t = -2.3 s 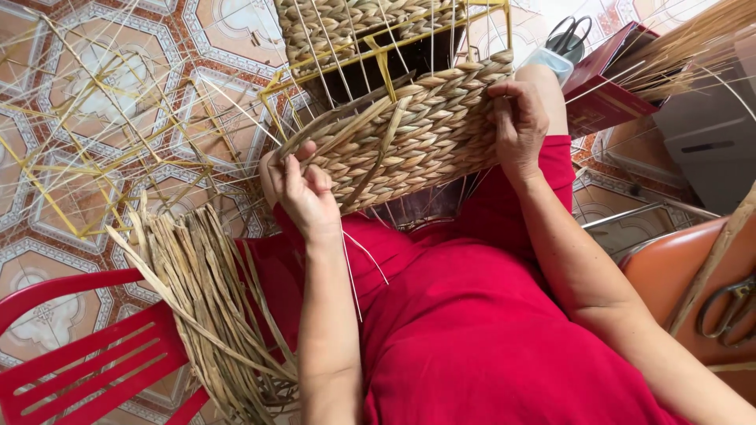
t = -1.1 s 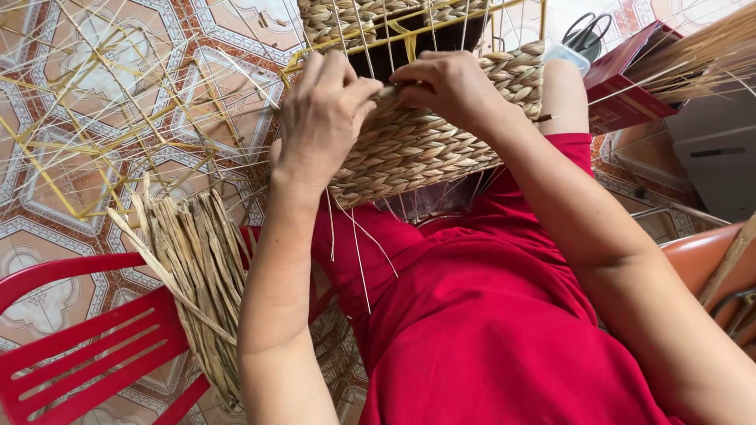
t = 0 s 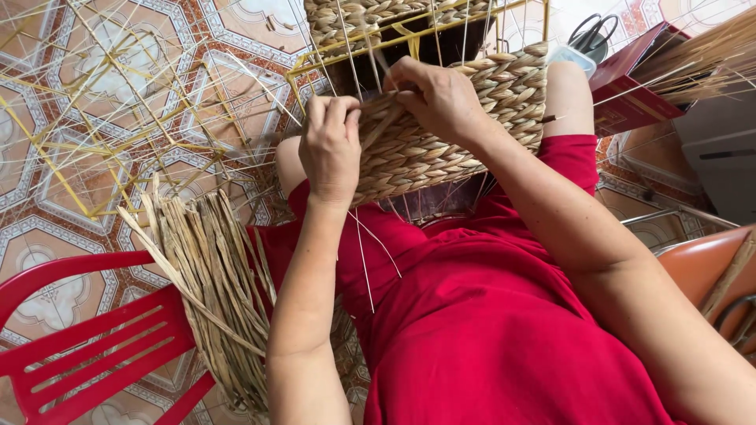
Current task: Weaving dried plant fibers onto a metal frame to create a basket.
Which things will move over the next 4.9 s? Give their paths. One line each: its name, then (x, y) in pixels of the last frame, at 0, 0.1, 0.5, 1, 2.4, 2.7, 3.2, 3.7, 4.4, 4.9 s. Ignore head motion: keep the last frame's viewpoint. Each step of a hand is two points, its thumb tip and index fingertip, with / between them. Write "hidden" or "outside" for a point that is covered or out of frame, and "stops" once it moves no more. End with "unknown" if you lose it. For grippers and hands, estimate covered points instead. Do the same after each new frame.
woven basket on yellow metal frame: (423, 92) (424, 89) (423, 89) (423, 90) (425, 91) (424, 93) (433, 90) (432, 92) (432, 110) (430, 108)
left hand: (357, 110)/(354, 106) (357, 114)/(351, 111) (359, 128)/(366, 101) (374, 91)/(372, 93) (335, 120)/(329, 104) (350, 95)/(341, 86) (365, 115)/(362, 107) (317, 127)/(306, 129) (218, 258)/(214, 255) (258, 251)/(246, 256)
right hand: (399, 89)/(392, 81) (397, 89)/(399, 80) (412, 59)/(414, 60) (386, 81)/(389, 71) (364, 103)/(362, 88) (367, 87)/(368, 81) (364, 88)/(366, 82) (361, 86)/(369, 79) (477, 117)/(470, 117) (475, 116)/(468, 120)

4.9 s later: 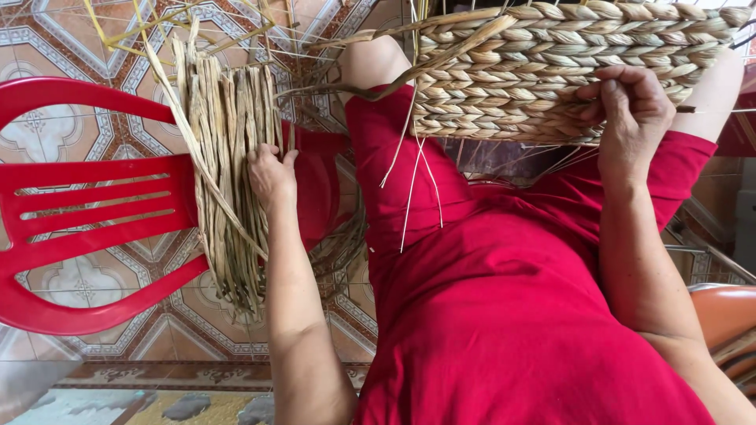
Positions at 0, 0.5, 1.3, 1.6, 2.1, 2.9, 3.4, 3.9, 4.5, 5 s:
woven basket on yellow metal frame: (561, 50) (572, 45) (597, 42) (600, 39) (595, 38) (608, 35) (609, 37) (594, 37) stops
dried plant fiber strand: hidden (233, 144) (378, 125) (377, 125) (405, 102) (458, 57) (436, 91) (435, 87) (432, 73) (430, 60)
left hand: (290, 152)/(276, 153) (218, 126)/(213, 120) (522, 33)/(526, 9) (509, 28)/(518, 10) (501, 35)/(490, 29) (491, 4)/outside outside (442, 44)/(434, 17) (459, 11)/outside outside/(457, 1)
right hand: (610, 76)/(601, 78) (614, 77)/(605, 76) (541, 13)/(547, 8) (540, 44)/(548, 39) (529, 3)/outside (492, 10)/(500, 0) outside outside (465, 20)/outside (475, 7)/outside

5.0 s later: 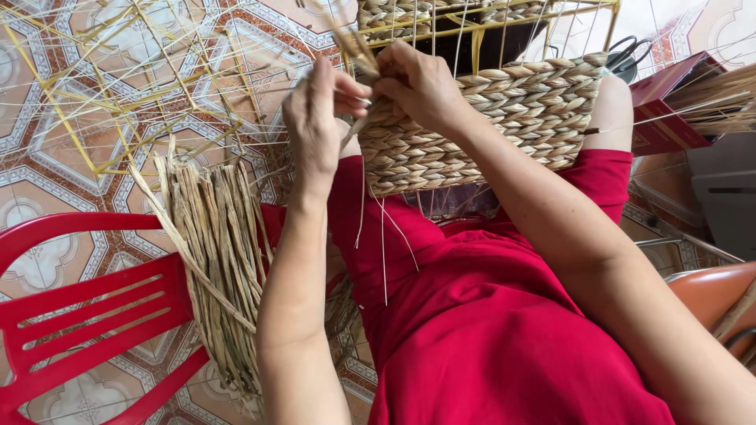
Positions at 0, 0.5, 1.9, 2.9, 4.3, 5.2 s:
dried plant fiber strand: (352, 132) (347, 144) (346, 184) (343, 186) hidden hidden
left hand: (334, 72)/(359, 86) (344, 109)/(330, 96) (339, 80)/(342, 61) (269, 104)/(278, 102) (343, 88)/(349, 94) (361, 93)/(368, 82)
right hand: (380, 82)/(383, 68) (369, 89)/(374, 80) (360, 75)/(364, 66) (347, 89)/(341, 83) (377, 86)/(363, 78) (367, 74)/(363, 59)

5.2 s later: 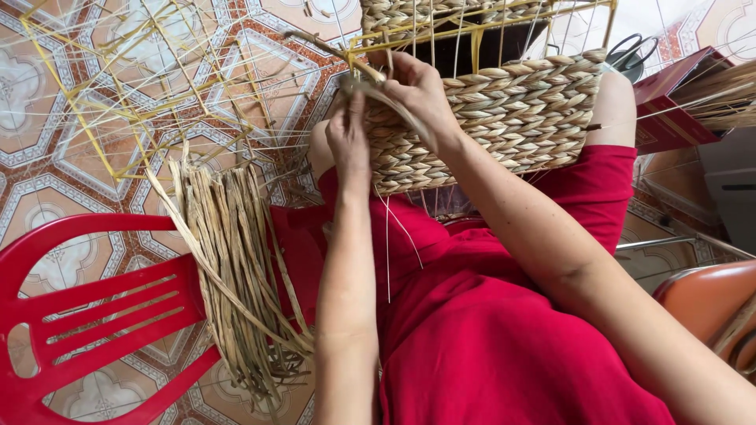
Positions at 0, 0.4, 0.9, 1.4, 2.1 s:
woven basket on yellow metal frame: (480, 89) (471, 89) (471, 85) (465, 44) (441, 40)
left hand: (367, 98)/(374, 86) (337, 94)/(344, 85) (335, 86)/(338, 95) (341, 93)/(331, 87) (337, 116)/(335, 111)
right hand: (372, 79)/(368, 65) (399, 93)/(397, 81) (499, 112)/(503, 106) (722, 126)/(713, 120) (718, 96)/(723, 88)

